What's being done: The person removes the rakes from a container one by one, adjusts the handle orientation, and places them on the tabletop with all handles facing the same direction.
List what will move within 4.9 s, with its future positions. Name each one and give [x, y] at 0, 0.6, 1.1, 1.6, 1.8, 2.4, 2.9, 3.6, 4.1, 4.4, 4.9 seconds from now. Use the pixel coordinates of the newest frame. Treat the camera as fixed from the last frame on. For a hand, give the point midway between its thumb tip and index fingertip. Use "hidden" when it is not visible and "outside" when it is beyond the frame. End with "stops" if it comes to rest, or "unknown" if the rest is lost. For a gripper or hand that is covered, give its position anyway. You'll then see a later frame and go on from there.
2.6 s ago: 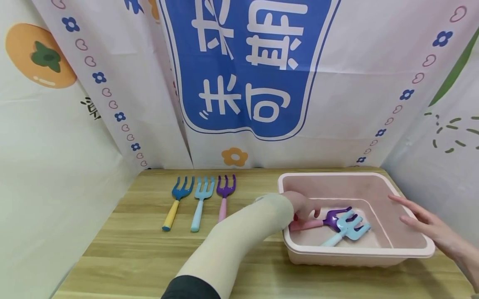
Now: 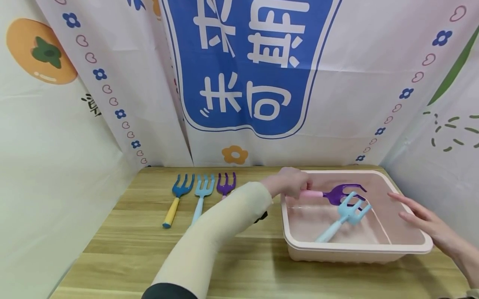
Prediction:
purple toy rake with pink handle: [327, 195] [327, 190] [328, 189] [324, 183] [320, 175] [288, 162] [261, 172] [250, 191] [251, 200] [252, 206] [251, 206]
light blue toy rake: [342, 219] [342, 215] [343, 214] [338, 233] stops
left hand: [293, 193] [295, 190] [297, 189] [296, 181] [292, 177] [267, 174] [245, 188] [239, 202] [239, 209] [243, 216] [245, 214]

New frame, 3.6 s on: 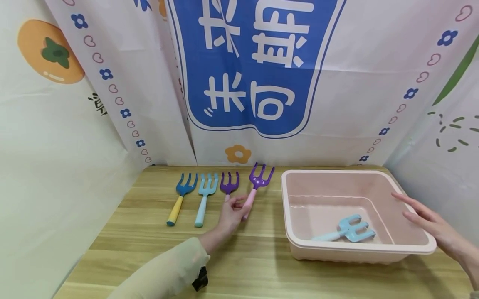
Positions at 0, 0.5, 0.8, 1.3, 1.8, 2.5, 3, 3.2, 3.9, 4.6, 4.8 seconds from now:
purple toy rake with pink handle: [254, 189] [255, 198] [256, 204] [256, 203] [254, 198] [256, 192] stops
left hand: [242, 201] [243, 208] [246, 215] [248, 213] [248, 207] [248, 199] [266, 173] [281, 164] [322, 189] [328, 220] [325, 228]

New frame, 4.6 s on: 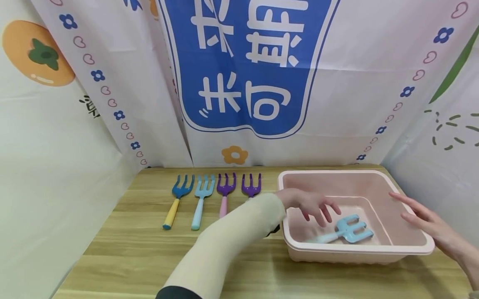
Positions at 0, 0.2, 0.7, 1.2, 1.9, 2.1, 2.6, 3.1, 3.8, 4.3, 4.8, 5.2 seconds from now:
light blue toy rake: [339, 233] [339, 233] [335, 226] [332, 221] [332, 221] [332, 221] [333, 220] [336, 217] [341, 209] [339, 181] [325, 168] [301, 170]
left hand: [326, 221] [322, 229] [318, 228] [317, 216] [305, 220] [304, 222] [303, 220] [311, 221] [313, 214] [314, 195] [304, 187] [282, 187]

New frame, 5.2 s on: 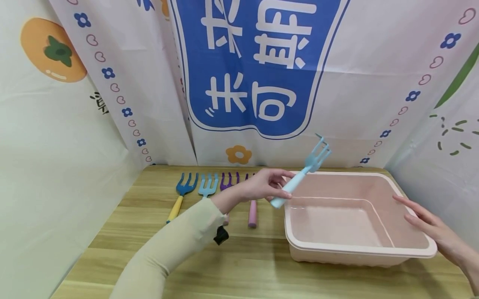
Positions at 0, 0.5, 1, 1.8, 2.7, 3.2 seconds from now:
light blue toy rake: [305, 170] [257, 180] [219, 201] [172, 236] [161, 256] [157, 258]
left hand: [286, 187] [244, 194] [207, 216] [161, 253] [150, 273] [146, 272]

